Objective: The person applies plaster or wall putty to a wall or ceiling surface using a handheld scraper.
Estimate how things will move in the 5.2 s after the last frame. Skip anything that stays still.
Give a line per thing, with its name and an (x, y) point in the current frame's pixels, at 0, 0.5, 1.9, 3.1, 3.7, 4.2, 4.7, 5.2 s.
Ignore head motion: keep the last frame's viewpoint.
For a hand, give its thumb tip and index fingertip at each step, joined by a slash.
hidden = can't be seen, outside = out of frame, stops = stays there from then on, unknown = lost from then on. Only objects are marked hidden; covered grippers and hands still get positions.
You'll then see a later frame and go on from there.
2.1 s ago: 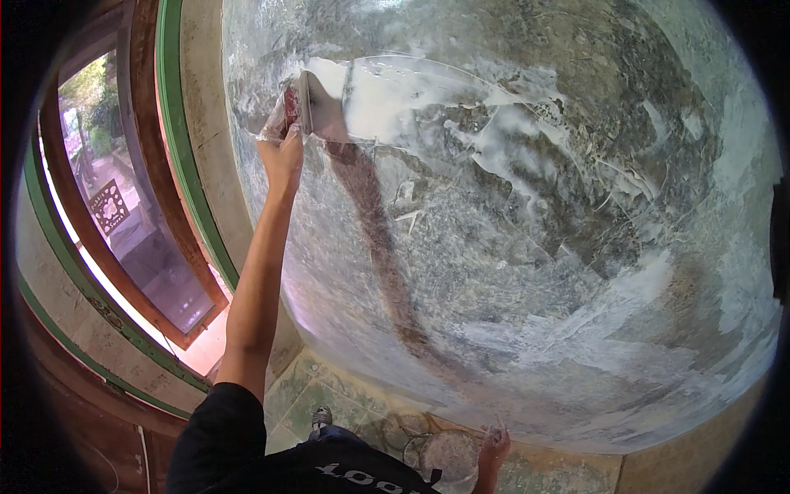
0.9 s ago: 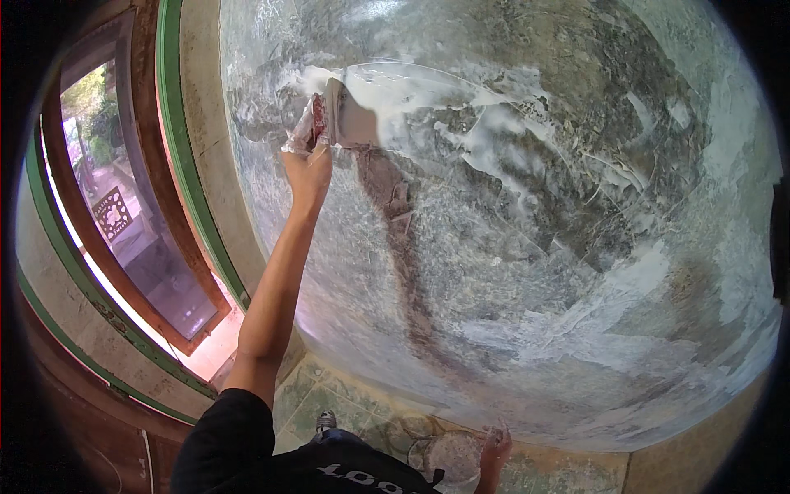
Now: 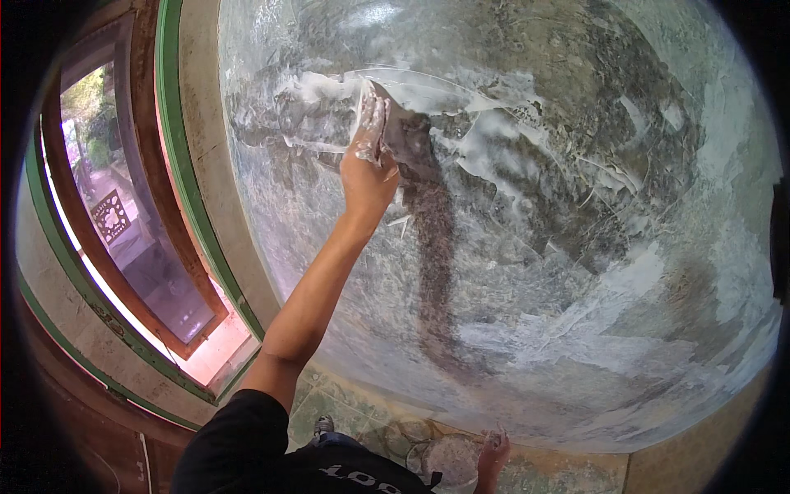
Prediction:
red plaster-covered scraper: (368, 114) (393, 113) (470, 137) (381, 124) (346, 108) (358, 114) (405, 146) (341, 201)
left hand: (380, 155)/(385, 106) (411, 157)/(421, 110) (435, 190)/(475, 178) (345, 139)/(358, 145) (319, 132)/(331, 136) (338, 166)/(350, 153) (381, 208)/(396, 188) (327, 228)/(328, 197)
right hand: (492, 436)/(500, 425) (494, 439)/(502, 428) (490, 444)/(499, 433) (425, 408)/(439, 400) (401, 394)/(417, 390) (394, 390)/(408, 386) (401, 402)/(416, 395) (389, 359)/(397, 350)

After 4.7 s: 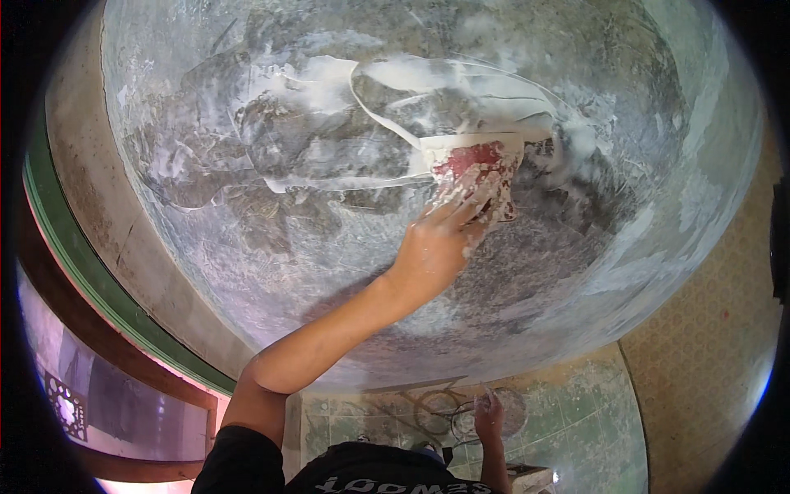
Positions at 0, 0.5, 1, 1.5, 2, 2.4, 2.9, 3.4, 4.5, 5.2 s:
red plaster-covered scraper: (474, 163) (422, 257) (424, 327) (428, 337) (419, 333) (492, 300) (584, 155) (579, 118) (555, 119) (430, 129)
left hand: (461, 246)/(484, 220) (421, 300)/(395, 257) (430, 359)/(384, 326) (406, 370)/(397, 358) (404, 371)/(400, 352) (371, 386)/(372, 367) (312, 378)/(309, 363) (297, 378)/(294, 362) (301, 377)/(299, 359) (311, 373)/(309, 359)
right hand: (477, 399)/(483, 386) (475, 376)/(472, 362) (445, 362)/(438, 351) (454, 357)/(449, 348) (432, 363)/(426, 351) (494, 315)/(485, 313) (586, 183)/(586, 169) (568, 157)/(574, 138) (536, 169)/(545, 149) (401, 189)/(408, 174)

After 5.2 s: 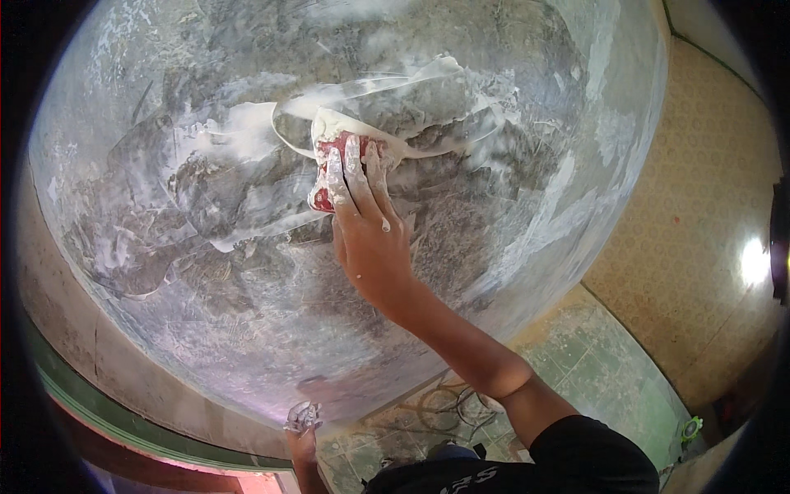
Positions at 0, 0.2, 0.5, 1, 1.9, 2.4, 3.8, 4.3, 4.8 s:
red plaster-covered scraper: (352, 148) (356, 162) (377, 171) (393, 160) (424, 141) (431, 144) (357, 175) (483, 100) (384, 114)
right hand: (340, 212)/(343, 196) (360, 218)/(346, 189) (403, 214)/(376, 194) (426, 202)/(399, 188) (448, 177)/(420, 158) (441, 190)/(426, 153) (405, 191)/(386, 195) (507, 153)/(489, 134) (364, 164)/(379, 126)

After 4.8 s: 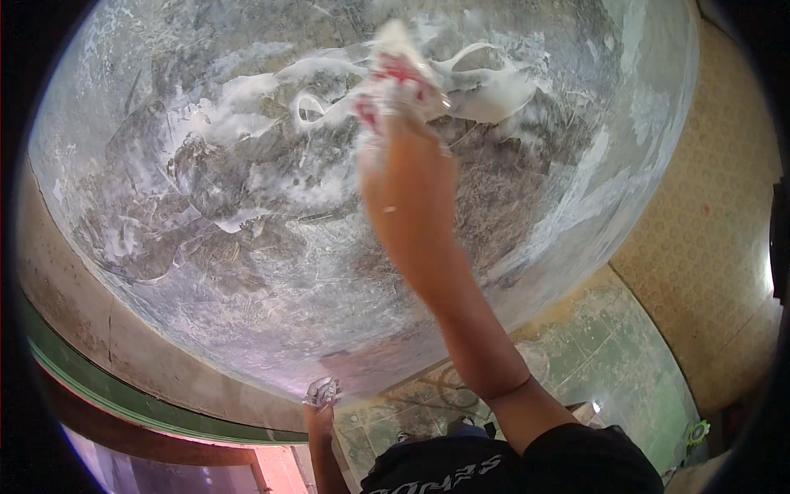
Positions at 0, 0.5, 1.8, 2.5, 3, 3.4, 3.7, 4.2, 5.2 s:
red plaster-covered scraper: (397, 80) (353, 120) (469, 99) (378, 162) (433, 146) (442, 158) (483, 155) (395, 187) (419, 285)
left hand: (335, 396)/(328, 380) (323, 394)/(319, 383) (330, 392)/(326, 380) (342, 387)/(338, 373) (346, 377)/(343, 363) (344, 383)/(341, 369) (347, 379)/(343, 364) (356, 377)/(352, 364) (435, 345)/(429, 329)
right hand: (376, 135)/(393, 94) (400, 154)/(385, 150) (500, 138)/(475, 115) (415, 193)/(392, 181) (436, 202)/(424, 166) (469, 198)/(452, 178) (484, 195)/(473, 175) (432, 222)/(416, 216) (441, 319)/(434, 311)

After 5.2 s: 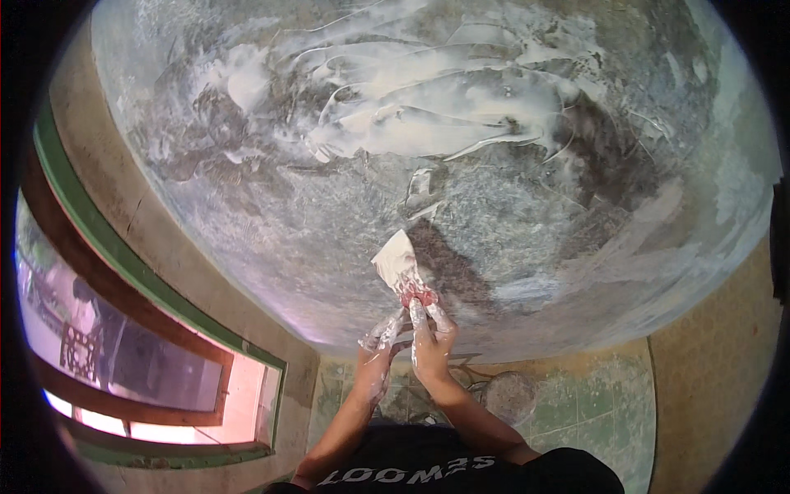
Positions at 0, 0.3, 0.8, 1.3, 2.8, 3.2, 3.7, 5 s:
red plaster-covered scraper: (404, 268) (392, 295) (388, 294) (252, 127) (277, 19) (366, 78) (409, 250) (398, 283)
left hand: (391, 331)/(399, 314) (397, 334)/(390, 322) (402, 329)/(400, 317) (267, 157)/(250, 108) (261, 101)/(289, 24) (360, 164)/(390, 102) (418, 302)/(402, 266) (459, 332)/(429, 301)
right hand: (410, 310)/(408, 300) (414, 326)/(411, 316) (415, 332)/(403, 325) (472, 340)/(467, 331) (479, 358)/(479, 350) (478, 358)/(478, 347) (459, 341)/(452, 330) (446, 321)/(446, 307)

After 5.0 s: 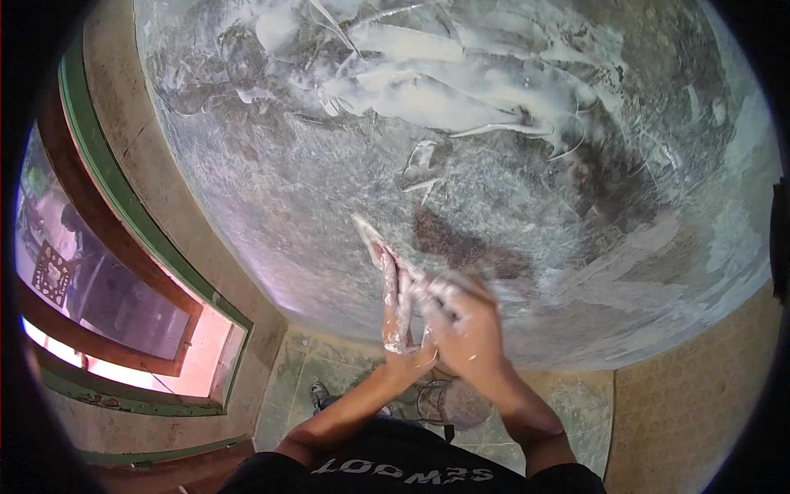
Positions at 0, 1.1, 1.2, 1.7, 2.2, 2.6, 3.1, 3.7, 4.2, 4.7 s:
red plaster-covered scraper: (380, 251) (425, 28) outside (383, 31) (357, 44) (418, 67) (485, 53) (484, 75) (584, 20) (631, 38)
left hand: (433, 314)/(409, 275) (306, 279)/(309, 266) (304, 277)/(307, 264) (303, 282)/(307, 269) (293, 281)/(296, 269) (283, 283)/(289, 271) (288, 283)/(294, 271) (301, 282)/(306, 271) (319, 287)/(324, 277) (332, 296)/(336, 285)
right hand: (423, 299)/(425, 284) outside outside outside (374, 3)/outside (450, 27)/(454, 22) (527, 12)/(538, 8) (532, 42)/(532, 25) outside (656, 8)/(650, 10)

